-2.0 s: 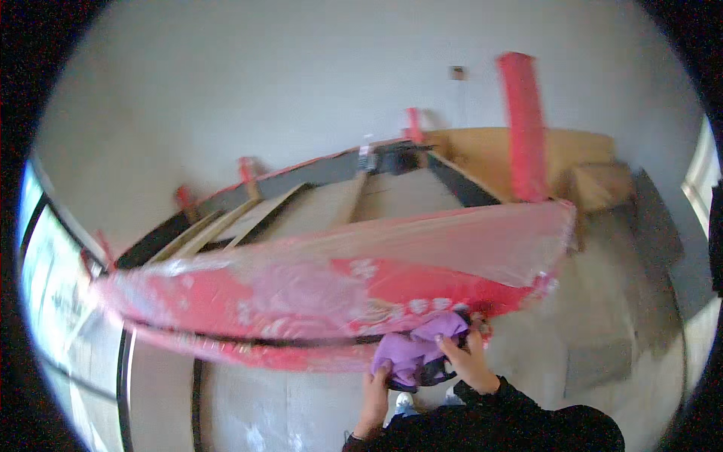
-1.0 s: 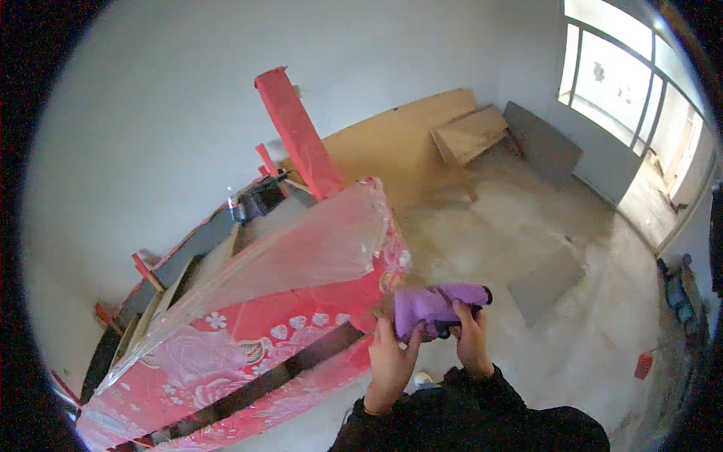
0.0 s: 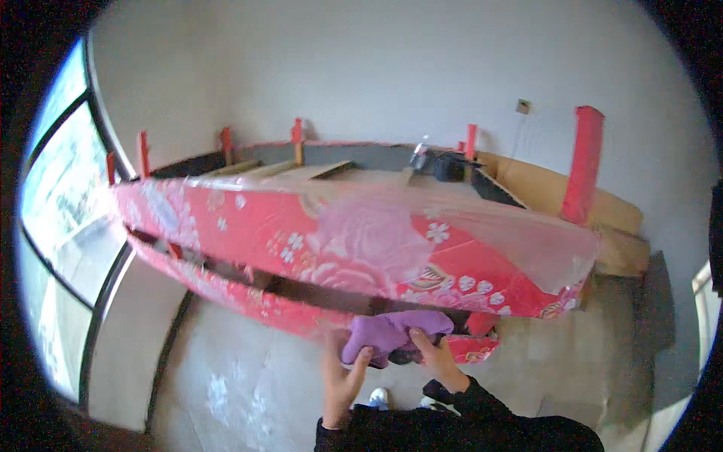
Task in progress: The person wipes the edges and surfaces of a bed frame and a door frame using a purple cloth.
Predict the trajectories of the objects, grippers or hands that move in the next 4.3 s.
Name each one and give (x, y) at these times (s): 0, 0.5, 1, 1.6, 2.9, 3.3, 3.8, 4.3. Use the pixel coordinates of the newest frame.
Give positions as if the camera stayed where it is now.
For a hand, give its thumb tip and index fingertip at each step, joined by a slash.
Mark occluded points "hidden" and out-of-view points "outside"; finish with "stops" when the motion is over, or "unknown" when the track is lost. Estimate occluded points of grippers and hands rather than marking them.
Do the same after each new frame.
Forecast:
purple cloth with black trim: (392, 336) (528, 361) (480, 333) (386, 345) (383, 335) (389, 324) (540, 352) (442, 330)
left hand: (365, 347)/(352, 338) (502, 346)/(502, 341) (455, 322)/(464, 326) (365, 347)/(357, 348) (346, 339)/(343, 337) (361, 321)/(350, 317) (511, 354)/(505, 356) (421, 333)/(419, 332)
right hand: (406, 334)/(402, 329) (539, 363)/(539, 356) (493, 330)/(493, 324) (408, 346)/(405, 341) (409, 337)/(410, 323) (410, 331)/(403, 325) (556, 351)/(552, 350) (462, 330)/(467, 324)

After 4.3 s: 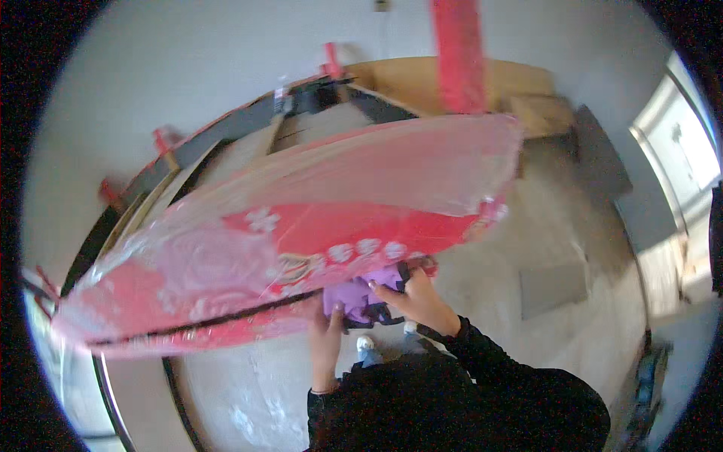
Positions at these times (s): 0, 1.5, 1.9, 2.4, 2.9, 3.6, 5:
purple cloth with black trim: (360, 295) (393, 280) (284, 349) (411, 277) (520, 295) (310, 352) (337, 301)
left hand: (341, 307)/(341, 303) (380, 309)/(377, 306) (260, 367)/(253, 364) (392, 278)/(380, 271) (491, 314)/(484, 309) (294, 364)/(306, 364) (314, 319)/(315, 305)
right hand: (378, 291)/(383, 280) (391, 275)/(396, 267) (297, 337)/(297, 328) (430, 282)/(421, 276) (539, 287)/(539, 282) (317, 347)/(313, 343) (359, 304)/(358, 300)

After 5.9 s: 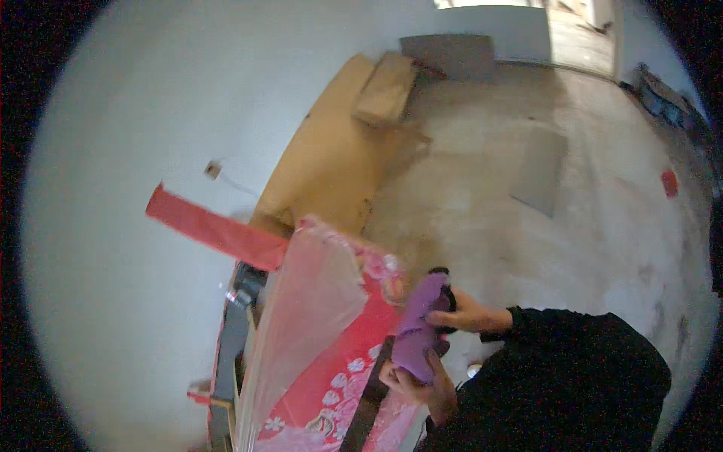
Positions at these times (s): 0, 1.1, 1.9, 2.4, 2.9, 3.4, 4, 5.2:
purple cloth with black trim: (420, 324) (364, 416) (400, 349) outside (414, 348) (418, 347) outside (400, 362)
left hand: (427, 352)/(402, 355) (356, 437)/(344, 449) (419, 372)/(392, 371) outside (413, 378)/(389, 373) (403, 370)/(389, 359) outside (384, 390)/(367, 391)
right hand: (423, 320)/(420, 303) (385, 425)/(408, 420) (401, 353)/(397, 327) (376, 446)/(370, 440) (419, 340)/(412, 334) (419, 350)/(419, 336) outside (396, 368)/(388, 352)

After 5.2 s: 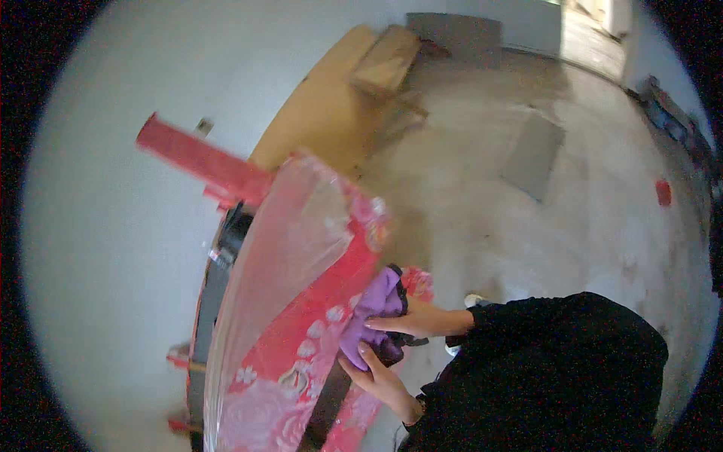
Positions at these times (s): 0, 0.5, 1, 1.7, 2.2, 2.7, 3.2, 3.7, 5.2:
purple cloth with black trim: (376, 318) (345, 407) (404, 284) (352, 378) (347, 377) (421, 274) (353, 350) (344, 395) (353, 382)
left hand: (360, 346)/(342, 349) (343, 435)/(336, 442) (396, 305)/(378, 306) (353, 398)/(340, 403) (338, 397)/(322, 402) (412, 308)/(390, 303) (350, 372)/(335, 374) (333, 418)/(325, 422) (350, 401)/(331, 403)
right hand: (373, 321)/(364, 306) (351, 400)/(353, 401) (404, 278)/(404, 273) (356, 372)/(358, 371) (350, 356)/(356, 369) (431, 253)/(419, 254) (355, 329)/(352, 320) (351, 380)/(345, 368) (344, 373)/(340, 374)

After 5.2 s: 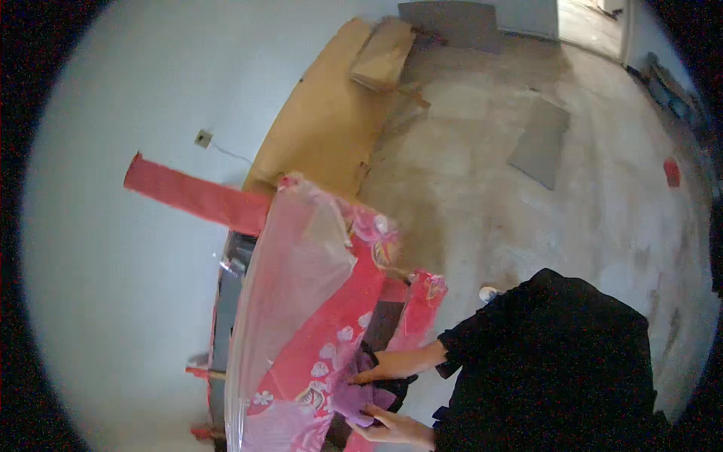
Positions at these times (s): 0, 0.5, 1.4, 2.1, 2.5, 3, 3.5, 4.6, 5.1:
purple cloth with black trim: (365, 388) (382, 321) (373, 408) (401, 270) (376, 273) (325, 389) (424, 277) (351, 377) (412, 308)
left hand: (361, 408)/(344, 409) (355, 346)/(344, 336) (362, 443)/(360, 433) (377, 298)/(358, 294) (357, 307)/(338, 301) (315, 423)/(305, 421) (408, 319)/(391, 312) (338, 403)/(329, 399) (391, 338)/(382, 330)
right hand: (356, 379)/(352, 380) (378, 328)/(381, 306) (372, 405)/(373, 398) (399, 264)/(398, 260) (382, 264)/(390, 264) (316, 385)/(335, 381) (434, 265)/(426, 258) (359, 374)/(354, 354) (433, 290)/(432, 278)

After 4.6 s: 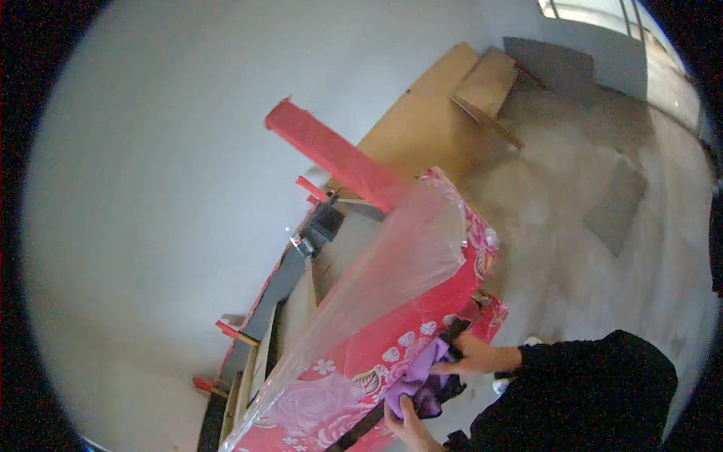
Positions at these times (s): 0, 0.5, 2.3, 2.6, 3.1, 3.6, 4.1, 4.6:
purple cloth with black trim: (421, 375) (497, 317) (428, 352) (431, 328) (441, 317) (411, 336) (447, 301) (387, 370)
left hand: (399, 399)/(388, 395) (474, 341)/(465, 334) (415, 362)/(390, 363) (425, 388)/(406, 387) (427, 393)/(411, 397) (420, 398)/(404, 403) (448, 358)/(429, 357) (413, 412)/(396, 417)
right hand: (435, 371)/(433, 352) (520, 303)/(518, 295) unknown

